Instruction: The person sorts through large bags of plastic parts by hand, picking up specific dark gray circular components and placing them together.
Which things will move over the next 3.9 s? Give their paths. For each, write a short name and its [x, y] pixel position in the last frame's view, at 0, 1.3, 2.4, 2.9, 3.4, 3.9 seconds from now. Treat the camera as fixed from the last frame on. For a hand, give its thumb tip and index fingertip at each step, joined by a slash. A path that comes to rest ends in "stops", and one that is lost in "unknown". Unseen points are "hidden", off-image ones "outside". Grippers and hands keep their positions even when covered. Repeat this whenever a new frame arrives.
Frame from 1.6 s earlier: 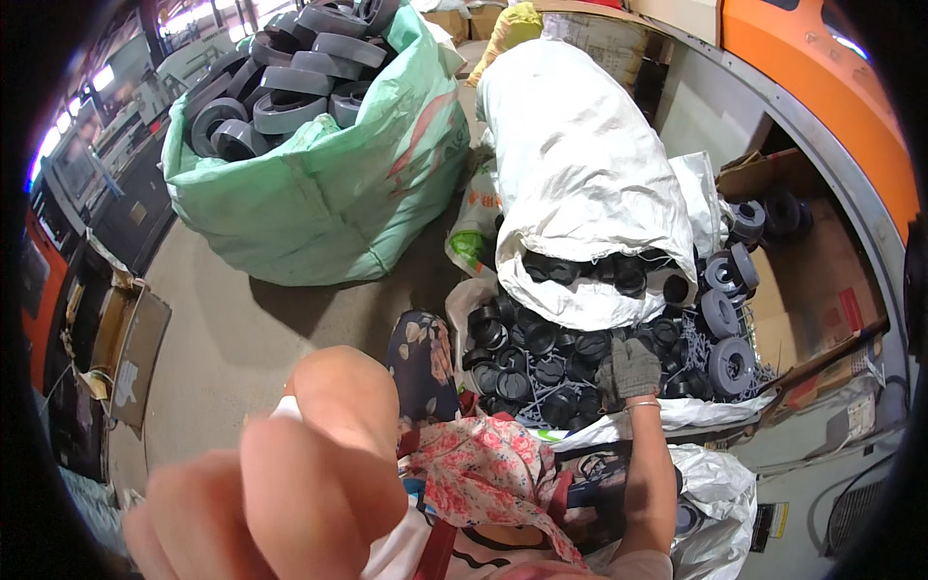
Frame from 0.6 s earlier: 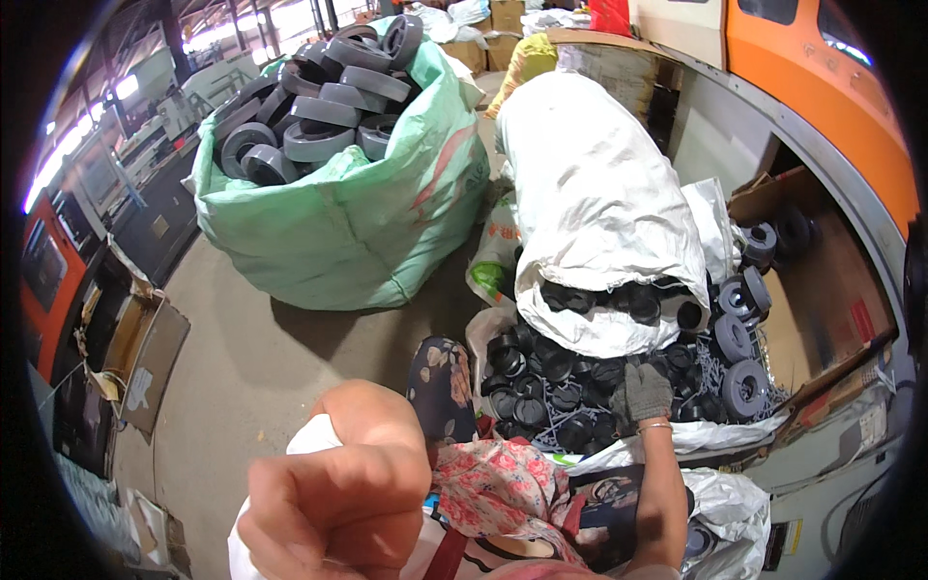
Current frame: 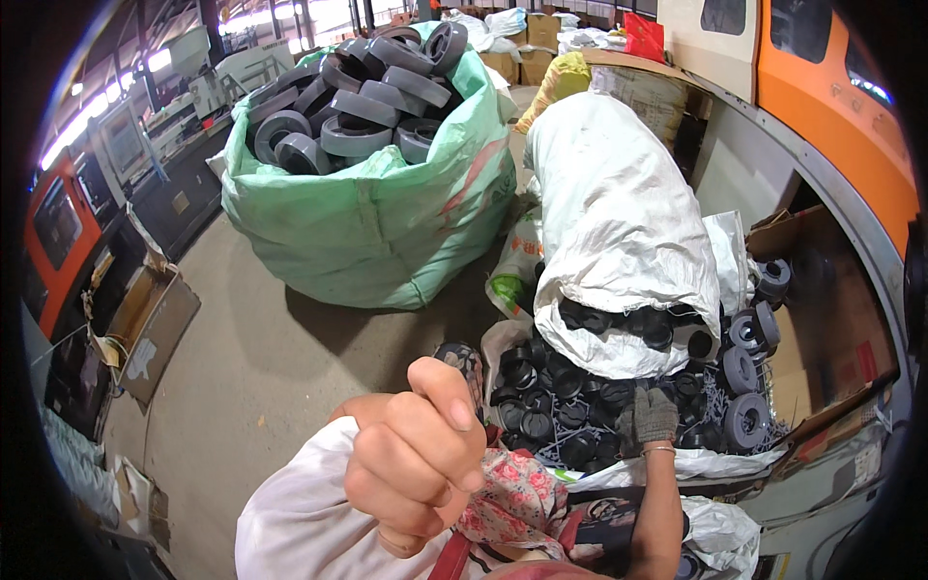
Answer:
gray knit work glove: hidden [611, 403] [620, 399] [606, 391] [604, 393] [603, 423]
left hand: [435, 539]/[439, 525] [598, 378]/[597, 385] [599, 372]/[607, 364] [599, 373]/[601, 372] [600, 380]/[602, 380] [593, 340]/[594, 340]
right hand: [638, 391]/[645, 400] [658, 388]/[648, 395] [661, 393]/[654, 397] [625, 403]/[627, 400] [603, 398]/[601, 401] [610, 408]/[609, 410]

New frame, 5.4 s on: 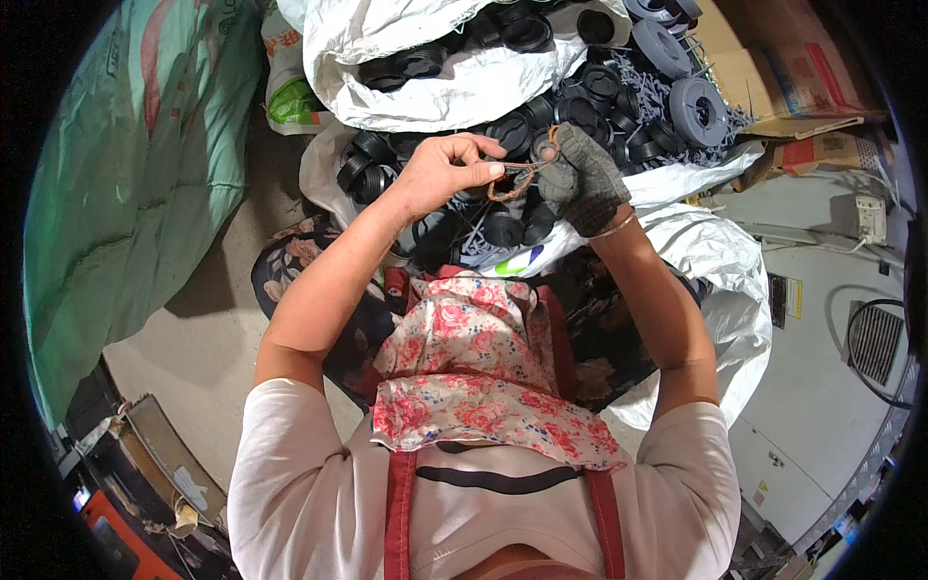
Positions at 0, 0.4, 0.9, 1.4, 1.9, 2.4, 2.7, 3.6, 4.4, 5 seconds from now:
gray knit work glove: [542, 177] [487, 216] [485, 212] [483, 208] [492, 225] [497, 229] [484, 216] [471, 200] [461, 176] [454, 159]
orange thread: [548, 145] [533, 177] [519, 164] [505, 152] hidden hidden hidden hidden hidden hidden
left hand: [497, 173]/[473, 179] [498, 193]/[511, 177] [495, 178]/[482, 178] [487, 147]/[471, 167] [480, 138]/[471, 173] [488, 147]/[476, 183] [471, 136]/[471, 172] [471, 138]/[468, 166] [492, 162]/[474, 167] [425, 106]/[436, 128]
right hand: [553, 146]/[547, 153] [543, 154]/[542, 151] [518, 193]/[513, 183] [520, 185]/[519, 176] [513, 188]/[511, 174] [516, 191]/[511, 173] [501, 184]/[504, 181] [472, 176]/[482, 175] [530, 141]/[540, 147] [516, 189]/[496, 179]

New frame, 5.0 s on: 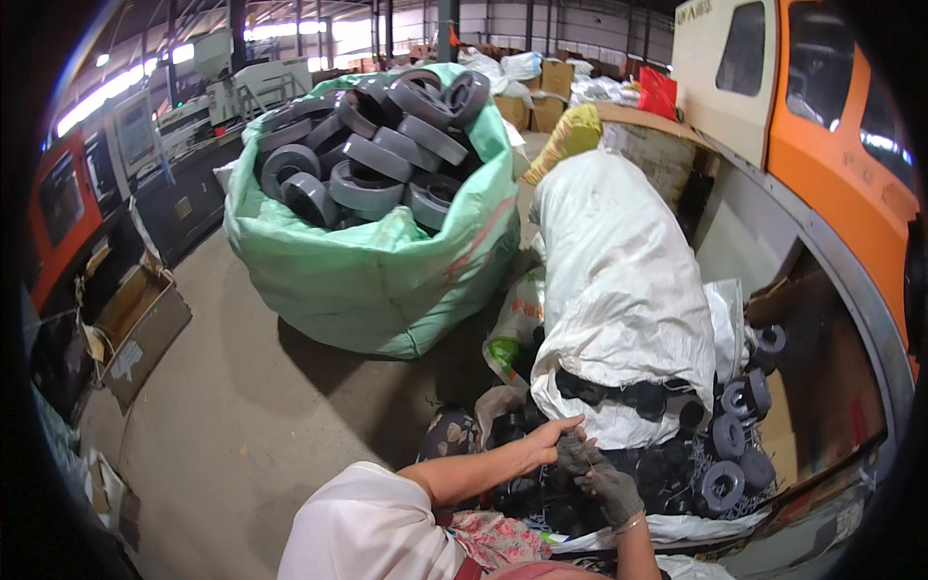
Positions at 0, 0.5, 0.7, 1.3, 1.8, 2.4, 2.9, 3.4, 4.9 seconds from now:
gray knit work glove: [574, 452] [494, 530] [485, 508] [509, 490] [525, 503] [531, 549] [541, 510] [556, 497] [553, 508]
left hand: [581, 416]/[577, 431] [524, 481]/[496, 491] [507, 447]/[494, 471] [522, 449]/[532, 442] [551, 468]/[546, 469] [568, 517]/[568, 516] [548, 485]/[575, 477] [556, 472]/[583, 459] [552, 504]/[552, 502]
right hand: [593, 487]/[587, 476] [644, 528]/[633, 527] [691, 523]/[686, 530] [676, 486]/[638, 443] [632, 492]/[599, 458] [567, 538]/[576, 523] outside [550, 514]/[568, 500] [567, 490]/[573, 482]

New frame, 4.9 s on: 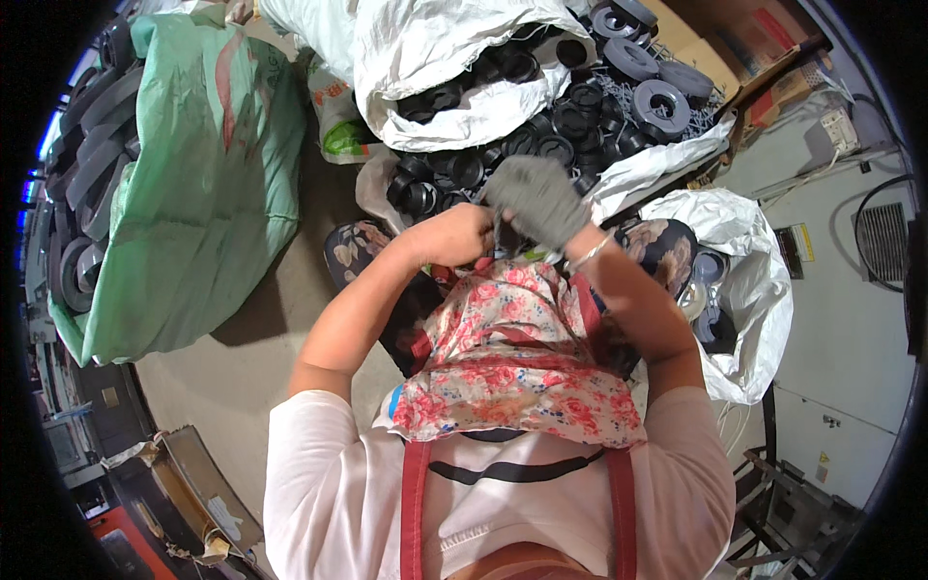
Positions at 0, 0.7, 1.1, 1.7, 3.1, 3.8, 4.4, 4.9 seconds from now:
gray knit work glove: [500, 232] [467, 190] [459, 179] [449, 167] [479, 185] [480, 185] [450, 194] hidden
left hand: [497, 229]/[497, 226] [491, 188]/[502, 162] [474, 251]/[469, 239] [464, 174]/[486, 165] [489, 162]/[504, 168] [475, 158]/[495, 147] [428, 155]/[460, 143] [441, 119]/[423, 94]
right hand: [493, 204]/[491, 192] [468, 267]/[471, 260] [468, 191]/[485, 200] [483, 220]/[497, 208] [483, 231]/[497, 225] [479, 238]/[491, 225] [471, 286]/[475, 277] [538, 181]/[541, 179]

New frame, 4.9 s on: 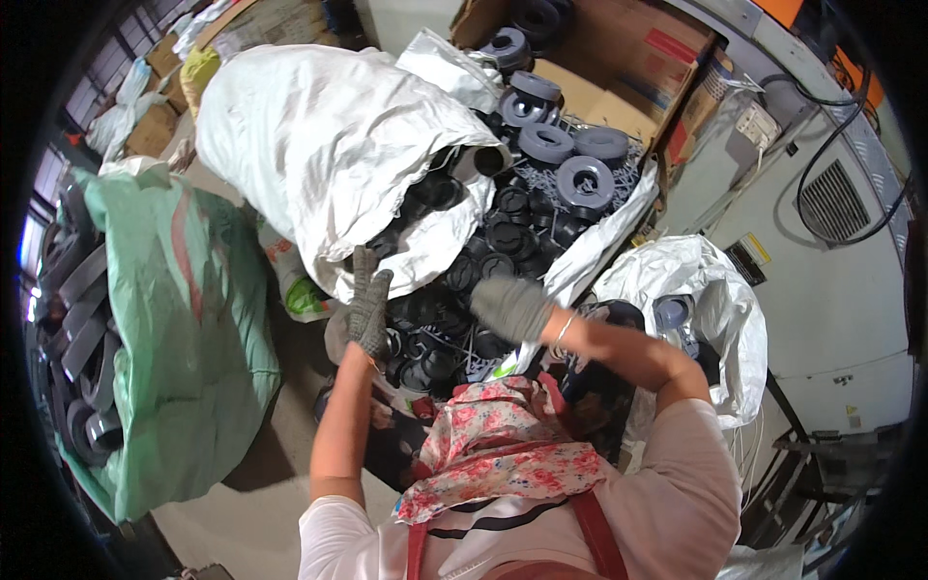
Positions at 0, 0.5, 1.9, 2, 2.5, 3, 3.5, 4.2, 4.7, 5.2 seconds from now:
gray plastic ring: [584, 183] [584, 189] [469, 337] stops
gray plastic ring: [525, 110] [525, 110] [522, 113] [517, 111] [515, 104] [530, 141] [484, 249] [422, 258] [397, 310] [389, 302]
gray plastic ring: [535, 87] [535, 87] [535, 90] [529, 87] [519, 75] [525, 101] [514, 197] [520, 202] stops
left hand: [384, 274]/[362, 250] [378, 270]/[345, 248] [360, 294]/[339, 274] [360, 295]/[338, 275] [362, 294]/[342, 273] [361, 290]/[345, 266] [393, 269]/[369, 257] [381, 270]/[396, 266] [412, 327]/[386, 293] [411, 316]/[391, 300]
right hand: [483, 313]/[485, 309] [568, 159]/[590, 140] [538, 117]/[571, 101] [537, 117]/[567, 97] [535, 100]/[555, 69] [554, 133]/[551, 116] [511, 218]/[511, 178] [430, 310]/[413, 294] [466, 258]/[466, 243] [451, 282]/[452, 257]

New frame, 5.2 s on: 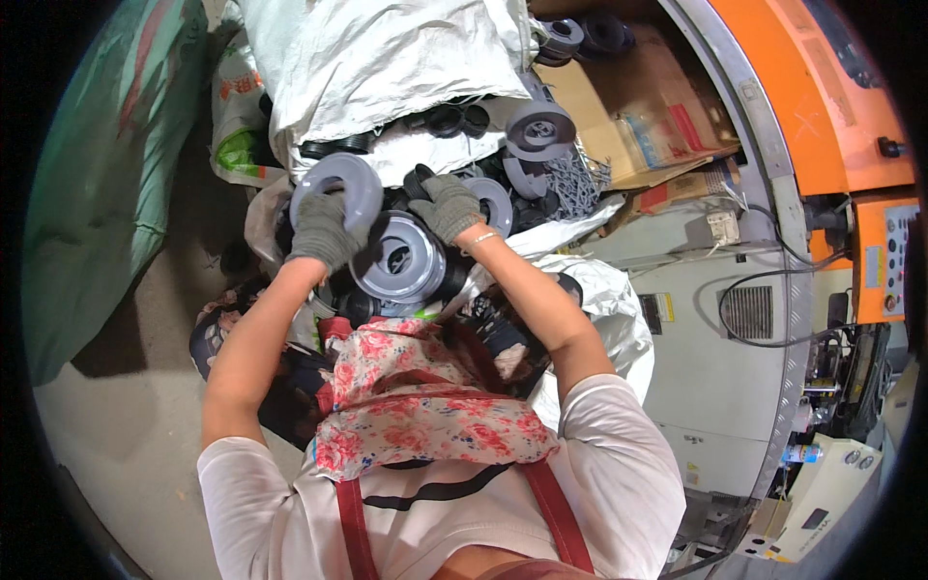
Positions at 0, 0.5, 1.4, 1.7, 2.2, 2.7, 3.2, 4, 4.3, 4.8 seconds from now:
gray plastic ring: [401, 269] [401, 269] [401, 269] [401, 269] [401, 269] [401, 269] [401, 269] [401, 269] [396, 264] [413, 208]
gray plastic ring: [396, 258] [396, 258] [396, 258] [396, 258] [392, 232] [350, 179] [388, 191] [374, 190] [315, 203] [320, 248]
gray plastic ring: [336, 197] [371, 211] [357, 213] [347, 167] [282, 186] stops
black plastic cap: [419, 183] [382, 203] [381, 215] [347, 203] [293, 184] stops
left hand: [355, 223]/[338, 196] [347, 226]/[354, 208] [369, 207]/[376, 197] [379, 207]/[358, 152] [367, 201]/[333, 174] [350, 158]/[352, 160] [374, 188]/[386, 184] [388, 203]/[381, 163] [365, 240]/[358, 186] [408, 246]/[407, 198]
right hand: [413, 205]/[423, 182] [374, 227]/[388, 167] [381, 211]/[389, 203] [406, 184]/[411, 220] [437, 201]/[444, 190] [438, 188]/[453, 178] [395, 213]/[408, 139] [392, 211]/[415, 177] [407, 254]/[417, 219] [432, 206]/[431, 191]

